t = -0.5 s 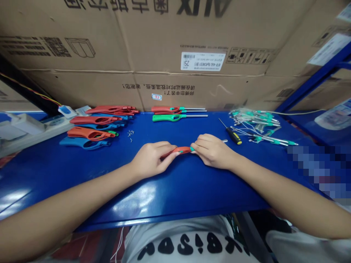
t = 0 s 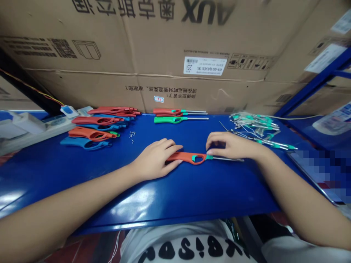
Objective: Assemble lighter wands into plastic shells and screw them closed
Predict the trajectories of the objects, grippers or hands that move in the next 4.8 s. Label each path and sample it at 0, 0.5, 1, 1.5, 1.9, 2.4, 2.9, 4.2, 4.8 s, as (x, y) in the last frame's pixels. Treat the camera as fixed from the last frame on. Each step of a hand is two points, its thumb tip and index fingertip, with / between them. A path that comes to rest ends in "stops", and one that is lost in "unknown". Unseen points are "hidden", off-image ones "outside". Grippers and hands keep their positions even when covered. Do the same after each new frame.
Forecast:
orange lighter with metal wand: (195, 158) (198, 162) (193, 166) (194, 165) (195, 165) (195, 164) (203, 160) stops
black and yellow screwdriver: (226, 129) (206, 128) (153, 140) (155, 137) (155, 135) (170, 126) (203, 127) (180, 144) (204, 128)
small silver screw: (132, 141) (132, 141) (132, 141) (133, 142) (133, 137) (147, 134) (179, 147) hidden (177, 144)
left hand: (181, 161)/(184, 148) (179, 166)/(184, 160) (184, 174)/(183, 163) (185, 173)/(186, 161) (185, 172)/(189, 160) (186, 172)/(187, 159) (186, 160)/(184, 149) (163, 129)/(172, 138) (180, 147)/(181, 146)
right hand: (207, 151)/(210, 150) (210, 132)/(204, 128) (159, 140)/(153, 138) (162, 138)/(155, 135) (164, 136)/(157, 132) (178, 120)/(178, 123) (213, 110)/(207, 119) (185, 142)/(184, 139) (214, 117)/(212, 119)

